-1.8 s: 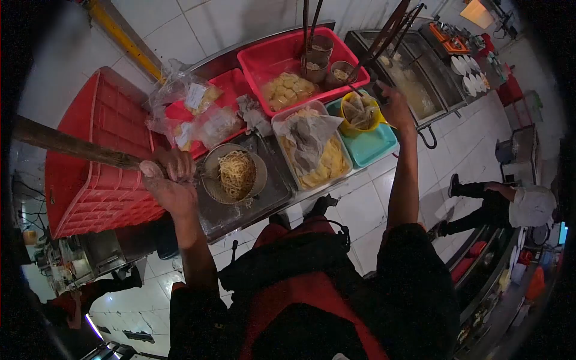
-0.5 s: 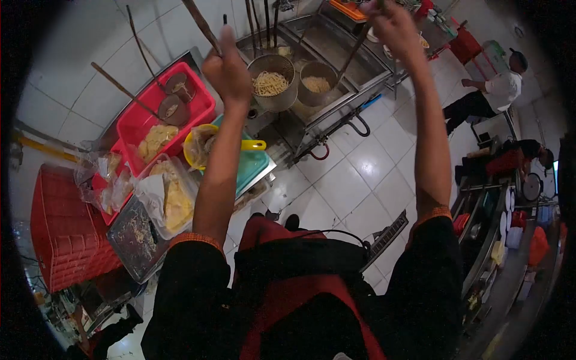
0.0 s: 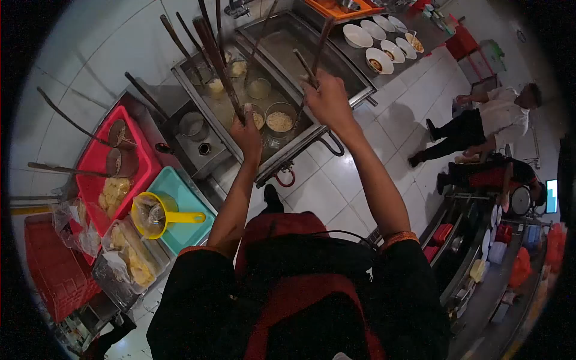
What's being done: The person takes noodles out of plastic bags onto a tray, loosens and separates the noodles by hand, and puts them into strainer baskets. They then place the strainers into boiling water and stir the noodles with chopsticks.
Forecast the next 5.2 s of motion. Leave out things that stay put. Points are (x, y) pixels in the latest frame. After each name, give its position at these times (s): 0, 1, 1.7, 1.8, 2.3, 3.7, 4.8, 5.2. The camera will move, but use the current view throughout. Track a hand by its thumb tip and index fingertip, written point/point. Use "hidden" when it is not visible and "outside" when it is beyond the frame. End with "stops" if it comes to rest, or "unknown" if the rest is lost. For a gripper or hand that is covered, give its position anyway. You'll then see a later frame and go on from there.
long-handled noodle strainer basket: (253, 120) (263, 143) (270, 124) (270, 126) (273, 124) (263, 130) (268, 125) (266, 136)
long-handled noodle strainer basket: (280, 121) (279, 127) (295, 105) (295, 108) (298, 106) (287, 114) hidden hidden
long metal chopsticks: hidden (309, 97) (318, 107) (314, 114) (325, 111) (323, 94) (284, 116) (286, 118)
left hand: (248, 105)/(253, 117) (345, 104)/(328, 95) (342, 119)/(329, 130) (346, 123)/(334, 131) (341, 108)/(331, 117) (260, 108)/(251, 119) (346, 127)/(337, 132) (177, 72)/(172, 75)
right hand: (302, 78)/(308, 79) (335, 68)/(324, 85) (306, 101)/(311, 106) (304, 108)/(309, 113) (315, 108)/(318, 110) (304, 94)/(310, 102) (278, 122)/(284, 121) (279, 119)/(281, 120)

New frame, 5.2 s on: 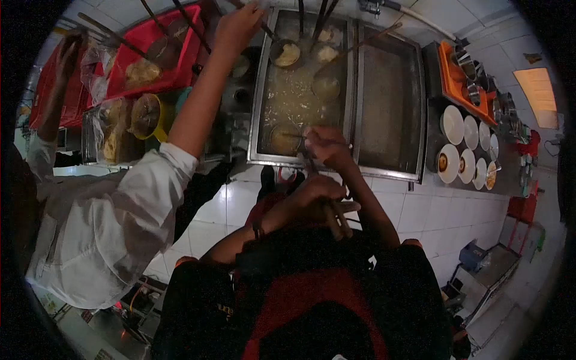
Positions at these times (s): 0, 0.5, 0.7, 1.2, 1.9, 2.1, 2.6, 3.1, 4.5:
long metal chopsticks: (317, 139) (370, 147) (360, 152) (359, 160) (343, 160) (350, 163) (342, 160) (347, 163) (359, 139)
left hand: (259, 17)/(250, 16) (331, 167)/(328, 158) (334, 117)/(326, 112) (344, 197)/(321, 193) (346, 201)/(323, 196) (343, 199)/(320, 196) (338, 192)/(317, 192) (331, 191)/(330, 178) outside
right hand: (310, 135)/(311, 137) (353, 135)/(351, 139) (344, 141)/(343, 146) (342, 149)/(343, 149) (336, 155)/(337, 153) (340, 150)/(340, 153) (337, 152)/(337, 152) (338, 152)/(337, 152) (375, 141)/(368, 145)

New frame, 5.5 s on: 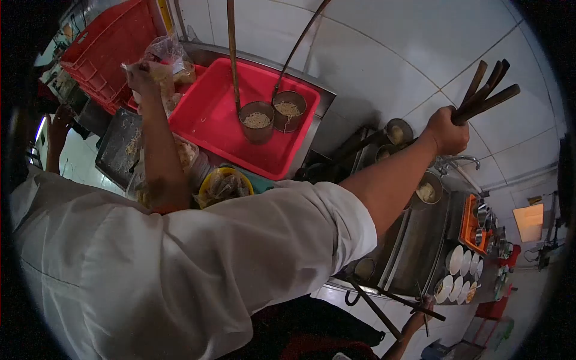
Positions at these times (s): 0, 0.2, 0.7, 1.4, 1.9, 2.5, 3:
pair of long-handled noodle strainer baskets: (273, 116) (273, 116) (275, 116) (250, 118) (276, 178) (257, 237) (242, 276)
long metal chopsticks: (423, 308) (423, 307) (412, 299) (420, 299) (435, 297) (454, 291) outside
clear plastic bag of yellow dumplings: (159, 81) (149, 99) (165, 100) (165, 100) hidden hidden hidden
left hand: (445, 110)/(442, 121) (445, 107)/(443, 118) (453, 106)/(447, 121) (465, 96)/(471, 114) outside/(362, 3) outside outside
right hand: (431, 296)/(423, 295) (431, 297)/(422, 296) (423, 302)/(416, 298) (429, 303)/(423, 297) (444, 296)/(438, 290) (463, 297)/(457, 288) outside

